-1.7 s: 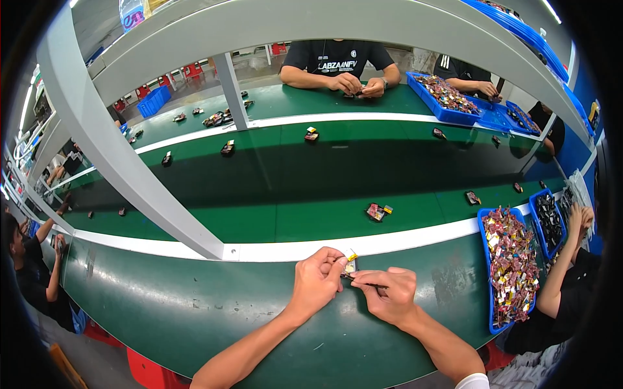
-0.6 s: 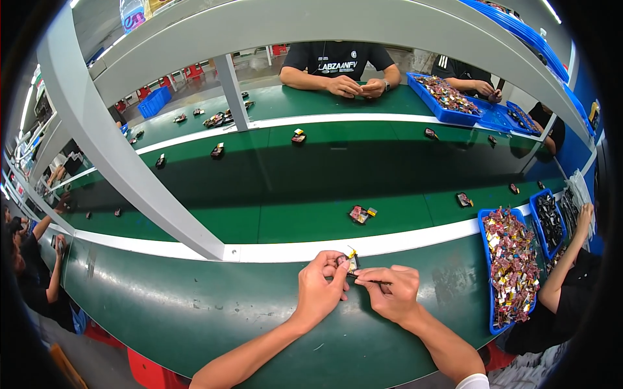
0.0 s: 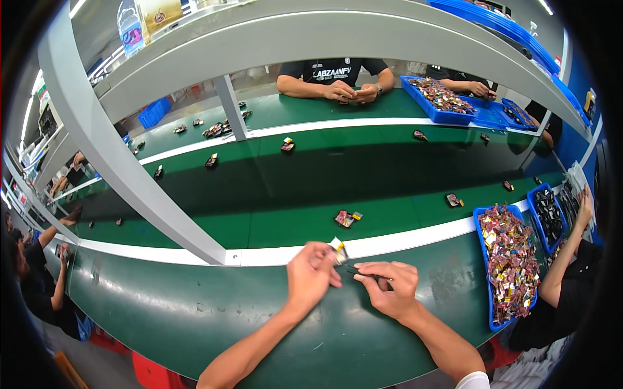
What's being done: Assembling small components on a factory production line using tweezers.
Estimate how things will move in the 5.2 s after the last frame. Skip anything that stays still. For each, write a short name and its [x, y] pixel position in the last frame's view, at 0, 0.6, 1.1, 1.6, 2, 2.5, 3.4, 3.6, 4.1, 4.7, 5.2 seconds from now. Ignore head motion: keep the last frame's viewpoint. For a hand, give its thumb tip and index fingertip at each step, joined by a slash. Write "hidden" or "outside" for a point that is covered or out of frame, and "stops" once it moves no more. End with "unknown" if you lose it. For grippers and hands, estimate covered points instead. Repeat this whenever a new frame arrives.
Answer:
black tweezers: [370, 275] [371, 270] [380, 252] [381, 256] [381, 255] [382, 254] [380, 261] [380, 261] [380, 263] stops
small black module with yellow-taped battery: [337, 254] [283, 207] stops
small black module with yellow-taped battery: [345, 219] [337, 220] [339, 235] [354, 261] stops
left hand: [330, 251]/[330, 248] [326, 208]/[320, 208] [330, 226]/[327, 227] [346, 254]/[344, 252] stops
right hand: [361, 274]/[364, 274] [360, 271]/[365, 267] [369, 257]/[375, 251] [370, 258]/[376, 255] [370, 258]/[375, 255] [371, 259]/[375, 254] [370, 264]/[374, 259] [368, 264]/[373, 260] [368, 266]/[373, 262] [367, 266]/[373, 260] [364, 269]/[370, 264]

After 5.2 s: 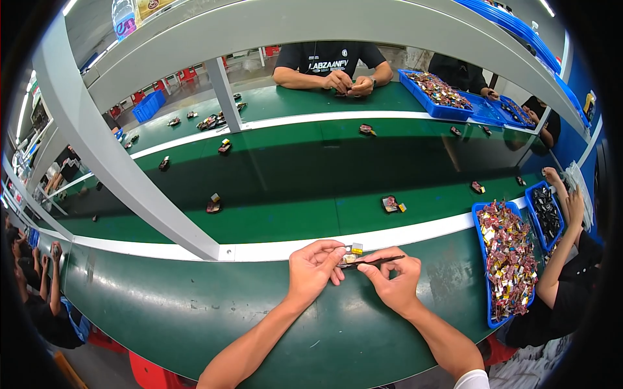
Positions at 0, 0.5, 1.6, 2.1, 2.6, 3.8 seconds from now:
black tweezers: [374, 262] [377, 266] [365, 271] [375, 259] [370, 262] [379, 249]
small black module with yellow-taped battery: [349, 256] [350, 253] [351, 255] [308, 202] [220, 210] [220, 210]
small black module with yellow-taped battery: [390, 204] [390, 204] [390, 204] [390, 204] [369, 212] [352, 257]
left hand: [342, 250]/[344, 246] [345, 253]/[346, 243] [345, 251]/[342, 245] [305, 200]/[298, 198] [352, 200]/[345, 200] [344, 244]/[337, 247]
right hand: [362, 265]/[368, 259] [361, 265]/[365, 264] [361, 267]/[360, 270] [362, 259]/[367, 256] [359, 262]/[363, 256] [368, 253]/[374, 249]

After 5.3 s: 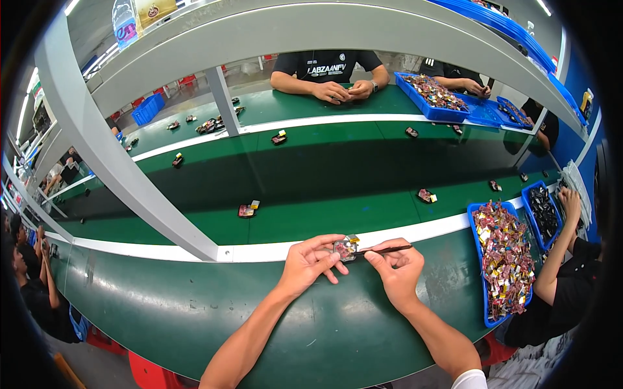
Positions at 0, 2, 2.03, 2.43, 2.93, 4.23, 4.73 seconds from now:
black tweezers: [382, 251] [371, 259] [371, 259] [368, 269] [361, 278] [362, 264] [374, 251]
small black module with yellow-taped battery: [346, 249] [345, 255] [345, 255] [346, 257] [345, 259] [232, 216] [232, 216]
small black module with yellow-taped battery: [425, 196] [425, 196] [425, 196] [425, 196] [425, 196] [376, 208] [349, 259]
left hand: [339, 253]/[344, 236] [336, 249]/[343, 244] [337, 249]/[343, 244] [340, 253]/[345, 245] [340, 253]/[341, 246] [363, 198]/[357, 202] [331, 245]/[331, 247]
right hand: [368, 253]/[374, 249] [359, 261]/[365, 256] [358, 262]/[364, 257] [355, 268]/[358, 265] [353, 272]/[352, 272] [352, 266]/[357, 260] [362, 255]/[368, 250]

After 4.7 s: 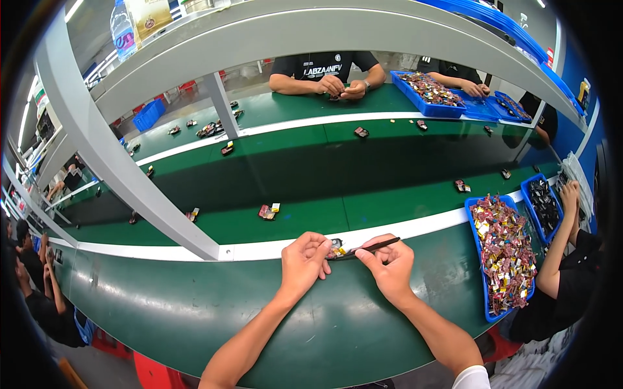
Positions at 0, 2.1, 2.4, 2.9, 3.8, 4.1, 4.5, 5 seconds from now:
black tweezers: [372, 247] [369, 253] [367, 254] [367, 254] [364, 260] [363, 262] [361, 271] [358, 273]
left hand: [330, 242]/[330, 244] [335, 249]/[341, 244] [336, 251]/[343, 245] [336, 252]/[343, 247] [333, 248]/[339, 244] [333, 248]/[339, 244] [337, 252]/[340, 246] [338, 254]/[339, 249]
right hand: [360, 251]/[366, 246] [356, 257]/[360, 253] [355, 259]/[360, 255] [354, 258]/[359, 254] [352, 261]/[358, 257] [352, 263]/[356, 261] [350, 268]/[350, 269] [349, 270]/[349, 271]

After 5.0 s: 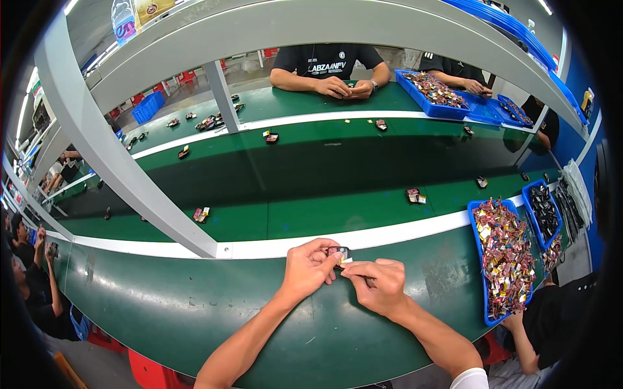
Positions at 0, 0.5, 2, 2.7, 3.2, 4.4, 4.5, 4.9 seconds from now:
black tweezers: [360, 274] [365, 263] [361, 258] [369, 250] [369, 250] [373, 248] stops
small black module with yellow-taped battery: [340, 256] [330, 229] [227, 217] stops
small black module with yellow-taped battery: [415, 196] [415, 196] [393, 214] [342, 252] [343, 251] [348, 251] [348, 252] [348, 257]
left hand: [339, 254]/[340, 249] [315, 223]/[314, 220] [347, 207]/[348, 208] [331, 241]/[331, 241] [333, 241]/[332, 242] [336, 244]/[336, 243] [336, 244]/[338, 241] [336, 244]/[343, 243]
right hand: [351, 271]/[351, 272] [353, 263]/[357, 260] [350, 262]/[358, 257] [359, 255]/[365, 249] stops

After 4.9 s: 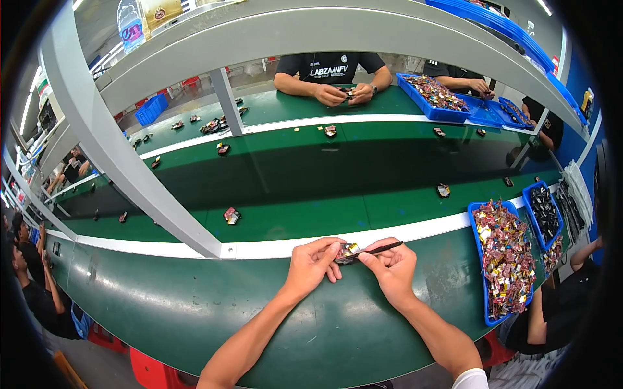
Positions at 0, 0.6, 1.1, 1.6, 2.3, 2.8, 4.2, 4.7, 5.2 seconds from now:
black tweezers: [376, 250] [373, 252] [371, 254] [372, 253] [366, 258] [366, 263] [353, 264] [354, 265] [356, 257]
small black module with yellow-taped battery: [348, 253] [347, 254] [347, 253] [348, 252] [346, 252] [344, 253] [286, 209] stops
small black module with yellow-taped battery: [443, 191] [443, 191] [443, 191] [443, 191] [443, 191] [443, 191] [443, 191] [408, 197] [398, 196]
right hand: [363, 254]/[369, 248] [359, 257]/[364, 251] [358, 257]/[364, 252] [360, 255]/[365, 250] [357, 260]/[361, 255] [354, 263]/[359, 261] [347, 265]/[352, 261] [348, 265]/[352, 262] [348, 260]/[354, 256]

